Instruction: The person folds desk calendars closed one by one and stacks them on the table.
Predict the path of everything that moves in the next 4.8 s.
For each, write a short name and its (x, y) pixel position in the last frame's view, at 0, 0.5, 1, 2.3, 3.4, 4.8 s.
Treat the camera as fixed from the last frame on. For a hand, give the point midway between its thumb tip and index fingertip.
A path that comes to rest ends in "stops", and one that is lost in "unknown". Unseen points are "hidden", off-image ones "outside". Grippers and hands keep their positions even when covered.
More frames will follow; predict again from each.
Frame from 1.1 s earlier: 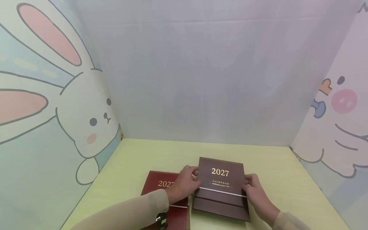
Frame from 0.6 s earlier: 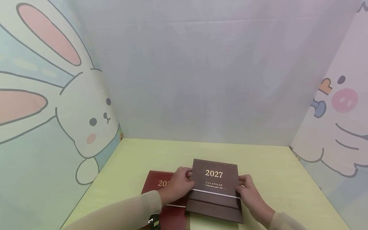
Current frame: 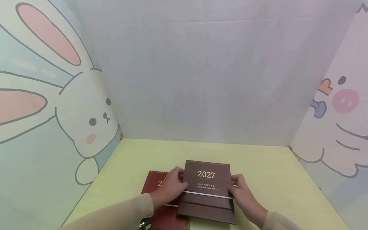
brown 2027 desk calendar: (207, 191) (202, 190) (198, 192) (183, 194) (169, 197) (163, 201)
left hand: (187, 181) (183, 180) (180, 182) (167, 181) (153, 185) (148, 193)
right hand: (229, 186) (225, 185) (221, 187) (205, 190) (191, 195) (183, 201)

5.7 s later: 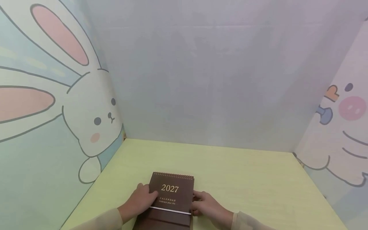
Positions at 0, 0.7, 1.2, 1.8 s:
brown 2027 desk calendar: (167, 202) (179, 199) (193, 197) (193, 197)
left hand: (154, 196) (166, 193) (176, 192) (178, 192)
right hand: (187, 202) (198, 199) (209, 196) (211, 196)

